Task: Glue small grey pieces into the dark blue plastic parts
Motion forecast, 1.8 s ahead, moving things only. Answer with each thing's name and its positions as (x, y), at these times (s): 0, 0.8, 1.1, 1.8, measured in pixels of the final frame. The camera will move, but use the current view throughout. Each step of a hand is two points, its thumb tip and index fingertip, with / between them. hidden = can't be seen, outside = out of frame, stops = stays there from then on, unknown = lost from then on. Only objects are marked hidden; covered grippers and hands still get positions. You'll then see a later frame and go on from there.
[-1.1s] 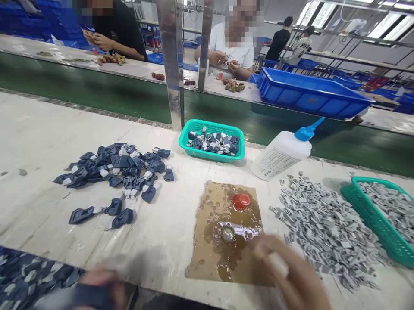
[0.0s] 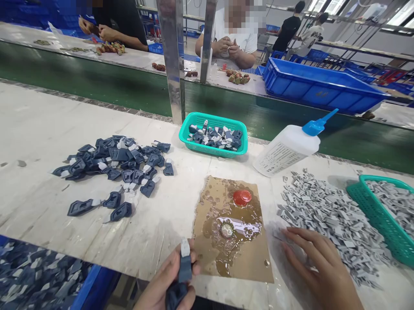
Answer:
handful of dark blue plastic parts with grey tips: (182, 276) (167, 287) (170, 282) (177, 272)
small grey piece: hidden (258, 225) (244, 219) (250, 216)
left hand: (183, 248)/(193, 239) (159, 259)/(188, 270) unknown
right hand: (287, 247)/(282, 236) (267, 232)/(262, 226) (249, 221)/(247, 219) (255, 220)/(252, 216)

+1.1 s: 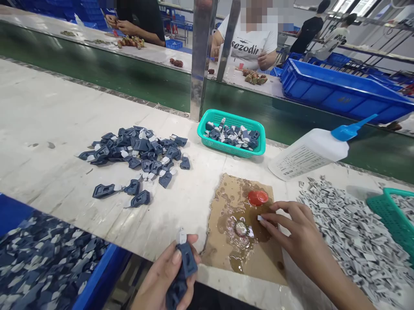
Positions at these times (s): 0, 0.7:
handful of dark blue plastic parts with grey tips: (195, 267) (201, 259)

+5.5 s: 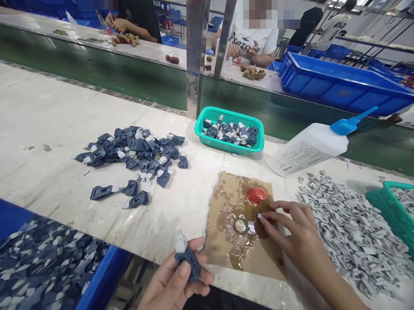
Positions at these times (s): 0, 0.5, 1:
small grey piece: (260, 216) (272, 211) (265, 235)
right hand: (266, 218)/(264, 216) (276, 216)/(272, 213) (270, 238)/(266, 231)

